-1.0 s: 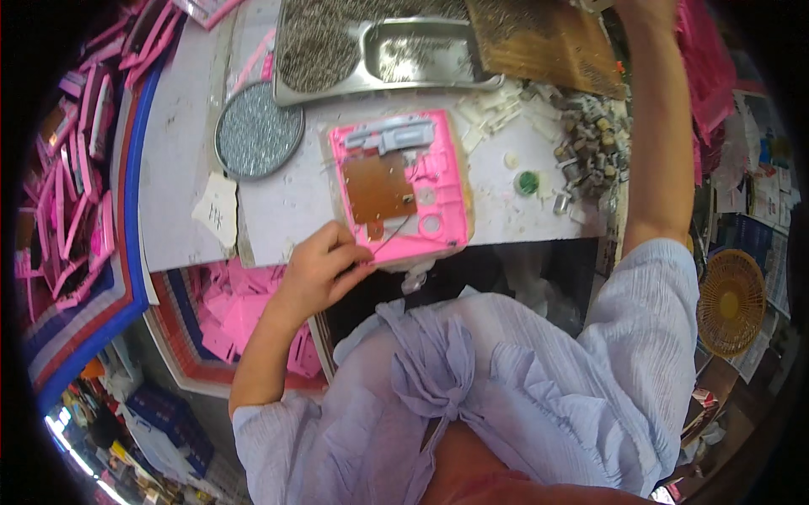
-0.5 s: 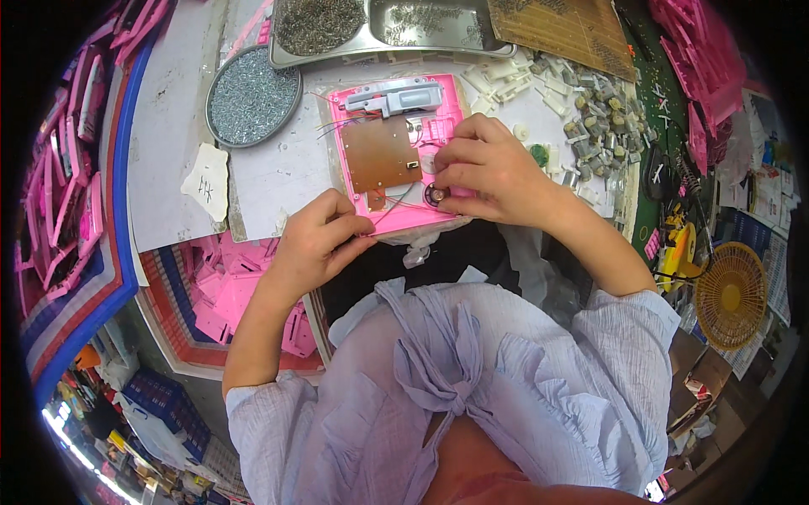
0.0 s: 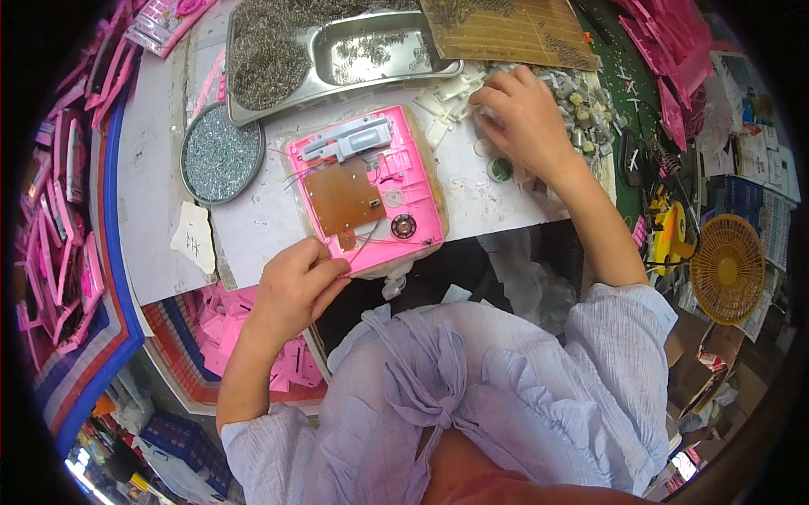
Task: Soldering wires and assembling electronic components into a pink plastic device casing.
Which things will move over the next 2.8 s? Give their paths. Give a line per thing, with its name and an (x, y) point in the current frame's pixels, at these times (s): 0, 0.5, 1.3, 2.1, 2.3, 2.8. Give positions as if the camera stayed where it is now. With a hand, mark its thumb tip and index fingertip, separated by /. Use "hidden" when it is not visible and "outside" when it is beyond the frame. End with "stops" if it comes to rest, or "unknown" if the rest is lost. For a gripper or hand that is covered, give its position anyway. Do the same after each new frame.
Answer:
white plastic latch piece: hidden (511, 131) (429, 200) (515, 217) (507, 215) (517, 219)
small metal coil spring: hidden hidden (392, 199) (491, 225) (479, 225) (487, 226)
left hand: (342, 283)/(341, 267) (393, 72)/(383, 66) (376, 206)/(395, 194) (389, 200)/(385, 187) (398, 214)/(407, 196) (382, 198)/(381, 181)
right hand: (484, 119)/(479, 106) (500, 135)/(512, 122) (441, 222)/(429, 190) (524, 230)/(498, 203) (515, 227)/(491, 199) (523, 232)/(500, 204)

